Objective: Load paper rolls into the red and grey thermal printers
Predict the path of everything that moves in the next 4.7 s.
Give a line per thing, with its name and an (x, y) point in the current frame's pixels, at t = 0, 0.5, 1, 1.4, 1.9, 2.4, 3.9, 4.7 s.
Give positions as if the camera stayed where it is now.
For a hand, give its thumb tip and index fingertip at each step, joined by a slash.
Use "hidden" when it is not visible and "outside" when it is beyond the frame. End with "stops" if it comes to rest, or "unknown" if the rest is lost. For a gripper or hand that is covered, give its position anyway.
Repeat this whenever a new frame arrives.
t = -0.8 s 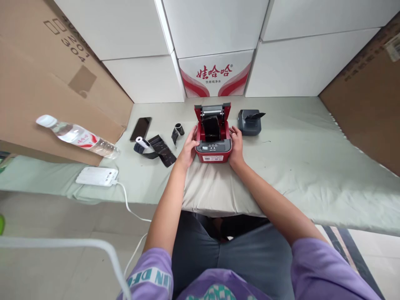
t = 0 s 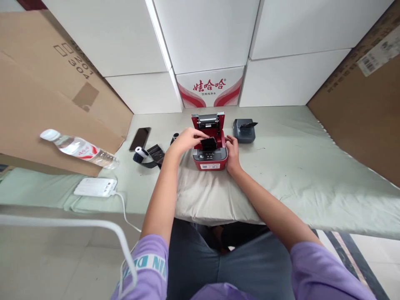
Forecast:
white paper roll with long black tail: (208, 142) (212, 144) (208, 142) (175, 131) (148, 139) (163, 140) stops
small black paper roll: (175, 137) (175, 137) (175, 137) (175, 137) (175, 137) (175, 137) (208, 147) (209, 147)
left hand: (204, 142)/(210, 141) (209, 145)/(212, 146) (211, 147)/(213, 143) (177, 131)/(174, 121) (151, 136)/(145, 138) (167, 140)/(160, 137) (208, 143)/(205, 140) (214, 151)/(214, 151)

